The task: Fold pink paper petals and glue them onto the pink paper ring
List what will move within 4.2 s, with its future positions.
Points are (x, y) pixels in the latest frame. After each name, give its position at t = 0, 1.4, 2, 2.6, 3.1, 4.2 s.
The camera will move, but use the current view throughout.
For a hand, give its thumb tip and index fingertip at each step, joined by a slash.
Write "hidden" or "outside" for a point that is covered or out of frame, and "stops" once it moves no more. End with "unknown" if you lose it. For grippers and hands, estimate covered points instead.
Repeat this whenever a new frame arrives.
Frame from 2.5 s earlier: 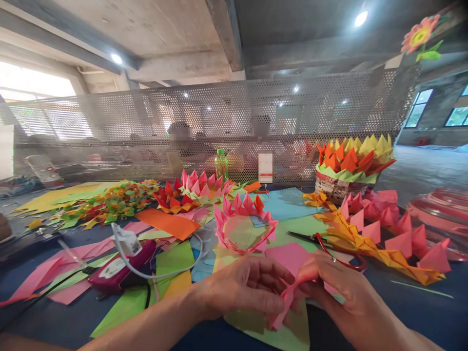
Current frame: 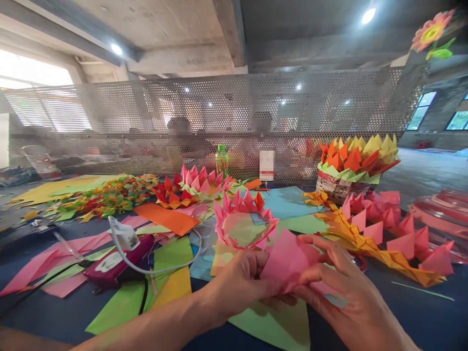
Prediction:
left hand: (300, 290)/(296, 288) (300, 302)/(295, 296) (302, 308)/(296, 298) (300, 303)/(298, 296) (302, 302)/(302, 294) (305, 297)/(293, 303)
right hand: (302, 284)/(302, 287) (301, 290)/(307, 303) (297, 291)/(303, 275) (306, 282)/(311, 273) (292, 295)/(291, 300) (297, 285)/(285, 276)

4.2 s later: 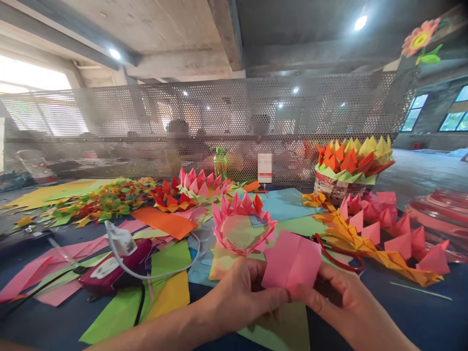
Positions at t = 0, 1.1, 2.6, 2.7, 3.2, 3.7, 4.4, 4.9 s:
pink paper petal: (292, 264) (282, 261) (260, 220) (261, 218) (283, 210) (276, 221) (286, 227) (280, 236)
left hand: (303, 300)/(292, 306) (294, 296)/(293, 291) (263, 241)/(260, 244) (267, 246)/(266, 244) (287, 230)/(281, 233) (273, 239)/(266, 247) (279, 245)/(273, 243) (274, 244)/(258, 254)
right hand: (295, 287)/(283, 279) (296, 282)/(302, 290) (262, 246)/(265, 249) (267, 248)/(266, 250) (284, 230)/(284, 237) (273, 243)/(268, 239) (272, 240)/(278, 249) (268, 251)/(274, 262)

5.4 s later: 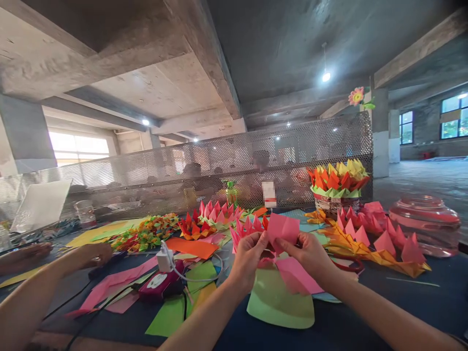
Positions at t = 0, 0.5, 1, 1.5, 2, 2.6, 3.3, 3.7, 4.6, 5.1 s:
pink paper petal: (282, 232) (284, 231) (282, 233) (285, 230) (277, 229) (273, 234) (276, 227) (272, 228) stops
left hand: (272, 233)/(276, 246) (284, 250)/(277, 255) (274, 236)/(273, 248) (283, 243)/(282, 250) (270, 231)/(270, 238) (271, 232)/(272, 236) (276, 245)/(284, 241) (276, 238)/(277, 241) (273, 238)/(271, 238) (271, 238)/(270, 240)
right hand: (276, 240)/(283, 252) (277, 241)/(292, 253) (277, 240)/(284, 252) (278, 238)/(288, 250) (285, 227)/(286, 227) (280, 234)/(279, 234) (281, 234)/(284, 238) (281, 233)/(281, 241) (275, 243)/(276, 246) (273, 246)/(273, 245)

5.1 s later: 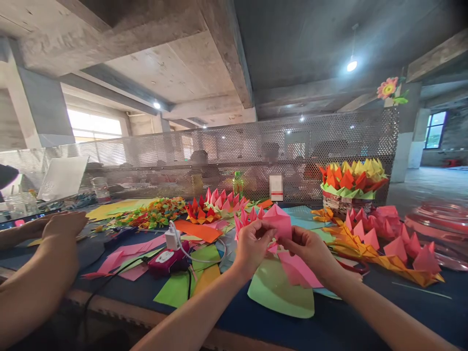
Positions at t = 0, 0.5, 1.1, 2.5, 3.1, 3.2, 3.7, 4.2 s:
left hand: (277, 230)/(276, 231) (274, 232)/(277, 233) (275, 232)/(277, 228) (285, 233)/(280, 237) (283, 233)/(276, 237) (281, 231)/(274, 236) (273, 224)/(269, 239) (283, 232)/(278, 237)
right hand: (278, 238)/(278, 237) (277, 241)/(277, 246) (277, 238)/(277, 248) (277, 238)/(278, 246) (279, 239)/(278, 245) (279, 239)/(279, 246) (277, 240)/(279, 248) (278, 236)/(278, 244)

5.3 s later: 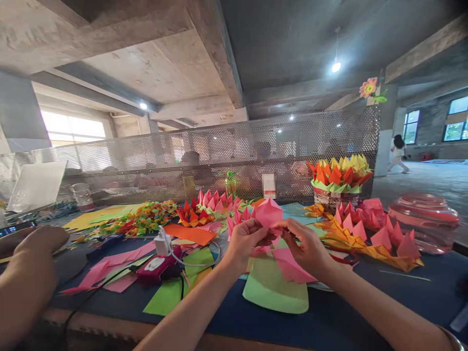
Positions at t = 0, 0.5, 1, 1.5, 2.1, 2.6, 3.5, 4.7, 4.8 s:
pink paper petal: (269, 216) (271, 218) (271, 220) (275, 222) stops
left hand: (273, 228)/(267, 230) (273, 227)/(272, 233) (275, 227)/(272, 236) (278, 232)/(276, 237) (281, 234)/(278, 245) (282, 235)/(280, 245) (282, 234)/(279, 244) (279, 230)/(274, 242) (280, 231)/(274, 242)
right hand: (284, 232)/(272, 228) (283, 233)/(272, 231) (277, 229)/(279, 235) (280, 228)/(284, 236) (279, 230)/(285, 238) (281, 229)/(287, 238) (282, 228)/(291, 219) (278, 227)/(281, 237) (278, 227)/(283, 238)

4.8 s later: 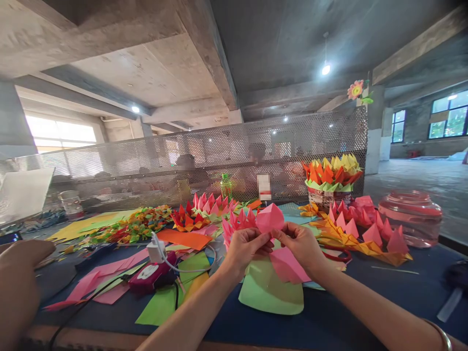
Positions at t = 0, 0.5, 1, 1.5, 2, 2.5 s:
pink paper petal: (270, 220) (270, 221) (271, 223) (269, 223) (271, 230) (280, 253)
left hand: (274, 232)/(269, 244) (273, 233)/(270, 243) (276, 234)/(272, 244) (270, 230)/(266, 238) (273, 236)/(269, 243) (284, 260)/(281, 268)
right hand: (273, 228)/(278, 239) (273, 229)/(280, 240) (271, 232)/(275, 242) (271, 231)/(275, 242) (292, 232)/(284, 223) (294, 270)/(282, 270)

